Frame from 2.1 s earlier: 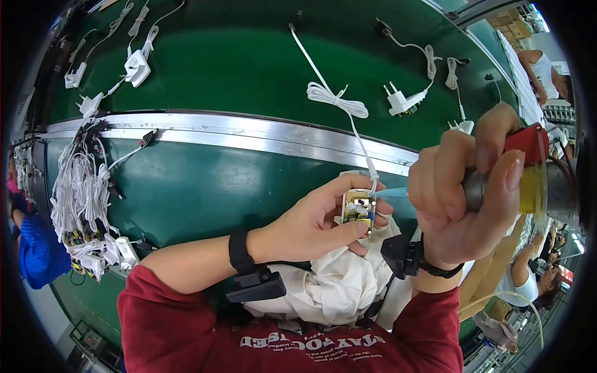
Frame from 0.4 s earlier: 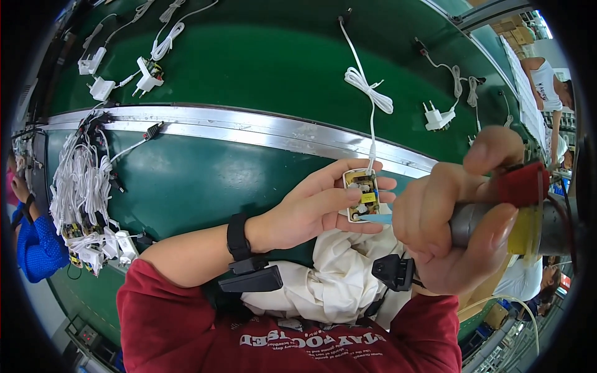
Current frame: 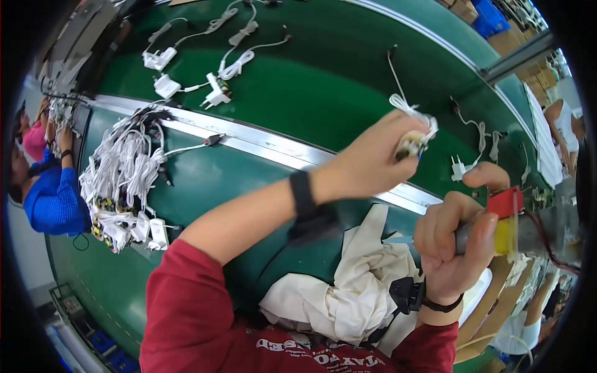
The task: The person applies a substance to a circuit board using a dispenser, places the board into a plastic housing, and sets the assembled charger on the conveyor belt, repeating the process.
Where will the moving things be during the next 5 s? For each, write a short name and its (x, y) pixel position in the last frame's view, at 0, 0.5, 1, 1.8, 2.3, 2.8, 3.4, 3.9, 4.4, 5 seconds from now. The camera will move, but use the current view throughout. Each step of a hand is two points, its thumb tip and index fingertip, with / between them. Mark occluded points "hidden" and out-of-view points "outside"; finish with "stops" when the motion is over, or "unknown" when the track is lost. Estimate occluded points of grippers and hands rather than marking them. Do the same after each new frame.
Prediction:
glue dispenser with blue nozzle: (494, 233) (480, 195) (469, 191) (474, 179) (471, 165) (460, 159) (449, 158) (442, 158) (451, 149) (458, 152)
white charger with cable: (410, 145) (402, 116) stops
white charger with cable: (217, 90) (219, 79) outside (359, 154) (374, 196) (365, 186) (358, 169) (357, 159) (367, 144) (374, 107)
white charger with cable: (166, 87) (166, 87) (166, 87) (166, 87) (166, 87) (166, 87) (166, 87) (166, 87) (166, 87) (293, 79)
left hand: (413, 160)/(421, 136) (240, 79)/(217, 62) outside (363, 144)/(366, 131) (379, 213)/(391, 188) (371, 206)/(382, 181) (364, 185)/(374, 165) (364, 177)/(380, 160) (380, 159)/(391, 142) (301, 83)/(291, 66)
right hand: (504, 219)/(469, 173) (475, 173)/(449, 146) (457, 164)/(434, 150) (460, 148)/(440, 139) (466, 133)/(448, 136) (462, 137)/(435, 130) (456, 144)/(429, 139) (453, 145)/(424, 139) (458, 134)/(420, 109) (445, 125)/(417, 110)

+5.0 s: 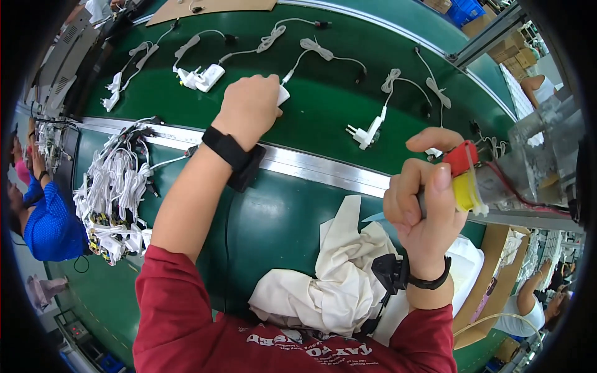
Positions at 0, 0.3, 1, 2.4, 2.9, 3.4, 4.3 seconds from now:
glue dispenser with blue nozzle: (457, 189) (469, 187) (448, 179) (428, 178) (429, 169) (434, 169) (455, 155)
white charger with cable: (279, 95) (336, 174) hidden (345, 197) (346, 193) (369, 104) (387, 136)
white charger with cable: (209, 77) (209, 77) (209, 77) (209, 77) (209, 77) (209, 77) (347, 192)
left hand: (288, 99)/(278, 81) (333, 159)/(341, 152) unknown
right hand: (447, 160)/(414, 138) (461, 155)/(427, 139) (443, 151)/(421, 158) (421, 164)/(401, 155) (419, 158)/(396, 146) (426, 145)/(395, 129) (442, 123)/(416, 119)

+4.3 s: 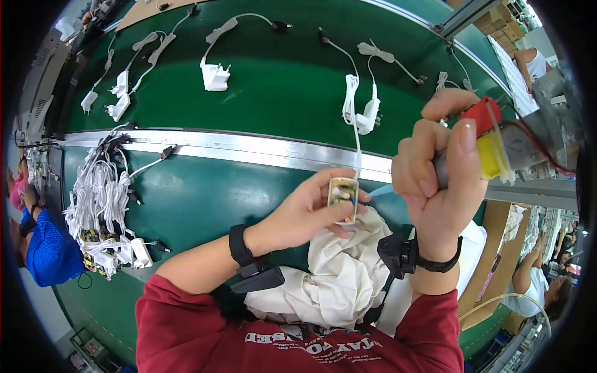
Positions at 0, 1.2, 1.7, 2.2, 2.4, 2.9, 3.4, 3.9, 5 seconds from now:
glue dispenser with blue nozzle: (480, 157) (448, 150) (436, 153) (424, 163) (433, 158) (446, 164) (464, 170) (475, 190) (472, 168)
white charger with cable: (342, 200) (328, 178) (323, 173) (325, 172) (324, 170) (348, 124) (349, 107) stops
white charger with cable: (215, 77) (215, 77) (215, 77) (215, 77) (215, 77) (215, 77) (215, 77) (292, 65) (333, 206)
left hand: (349, 200)/(355, 179) (341, 191)/(348, 166) (338, 182)/(348, 162) (332, 174)/(352, 160) (333, 172)/(353, 158) (366, 135)/(367, 113) (296, 67)/(271, 61) (335, 83)/(317, 60) (351, 226)/(364, 194)
right hand: (465, 113)/(428, 106) (454, 127)/(411, 121) (451, 134)/(407, 125) (442, 139)/(394, 123) (430, 135)/(387, 120) (444, 136)/(391, 106) (441, 130)/(394, 105) (456, 146)/(405, 119) (474, 117)/(430, 129)

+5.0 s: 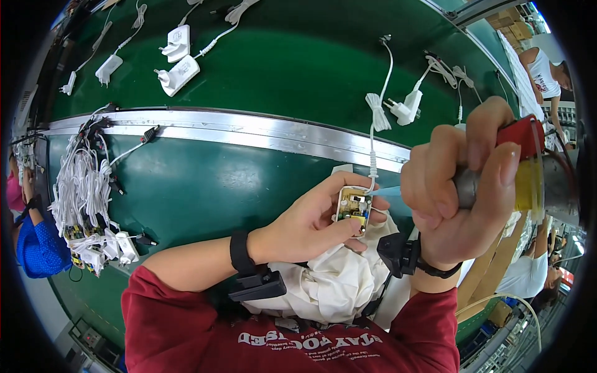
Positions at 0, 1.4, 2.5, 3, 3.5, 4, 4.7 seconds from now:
glue dispenser with blue nozzle: (511, 184) (481, 185) (515, 178) (524, 171) (513, 152) (513, 153) (500, 159)
white charger with cable: (354, 210) (331, 170) (397, 69) stops
white charger with cable: (178, 76) (178, 76) (178, 76) (370, 165) (361, 198) (353, 184) (341, 161)
left hand: (360, 222)/(375, 187) (343, 172)/(364, 153) (319, 78)/(314, 46) (339, 140)/(349, 122) (363, 213)/(377, 177) (356, 202)/(369, 170) (344, 174)/(360, 149)
right hand: (521, 131)/(470, 132) (504, 165)/(445, 136) (503, 131)/(448, 103) (520, 119)/(468, 100) (509, 101)/(464, 100) (517, 108)/(465, 105) (495, 124)/(437, 108)

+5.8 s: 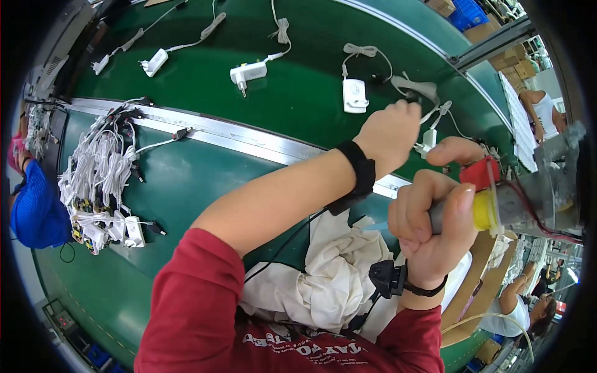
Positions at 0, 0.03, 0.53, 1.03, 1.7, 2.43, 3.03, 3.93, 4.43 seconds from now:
glue dispenser with blue nozzle: (474, 210) (474, 212) (479, 214) (480, 203) (483, 200) (475, 196) (485, 196) (478, 191) (459, 179)
white charger with cable: (354, 96) (354, 96) (353, 92) (352, 90) (332, 54) (28, 142) (42, 133) (70, 155) hidden
left hand: (412, 143)/(415, 126) (407, 143)/(408, 126) (370, 103)/(359, 80) (342, 98)/(339, 80) (381, 50)/(378, 67) unknown
right hand: (477, 190)/(434, 152) (479, 191)/(435, 153) (481, 180)/(441, 151) (471, 167)/(439, 145) (473, 167)/(448, 144) (470, 162)/(442, 144) (475, 165)/(447, 149) (473, 161)/(449, 149) (447, 147)/(420, 138)

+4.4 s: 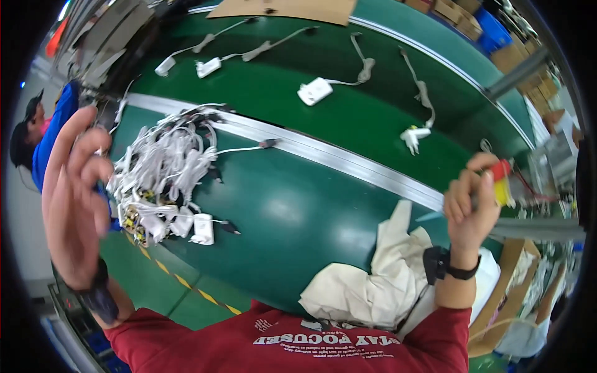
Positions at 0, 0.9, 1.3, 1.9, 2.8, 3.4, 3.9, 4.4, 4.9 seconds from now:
white charger with cable: (414, 137) (416, 163) (418, 219) (420, 216) (417, 199) (419, 197) (475, 152) (455, 166) (455, 166)
white charger with cable: (315, 90) (315, 90) (315, 90) (315, 90) (315, 90) (315, 90) (315, 90) (388, 121) (396, 226)
left hand: (61, 175)/(90, 113) (422, 160)/(407, 157) (415, 228)/(426, 208) (417, 234)/(430, 211) (412, 208)/(421, 194) (410, 203)/(423, 193) (464, 172)/(470, 147) (396, 132)/(391, 113) (413, 223)/(419, 207)
right hand: (490, 171)/(474, 164) (491, 165)/(477, 162) (500, 161)/(482, 157) (500, 163)/(483, 165) (488, 177)/(468, 174) (484, 180)/(463, 167) (490, 182)/(464, 165) (484, 175)/(465, 165) (499, 165)/(477, 153)

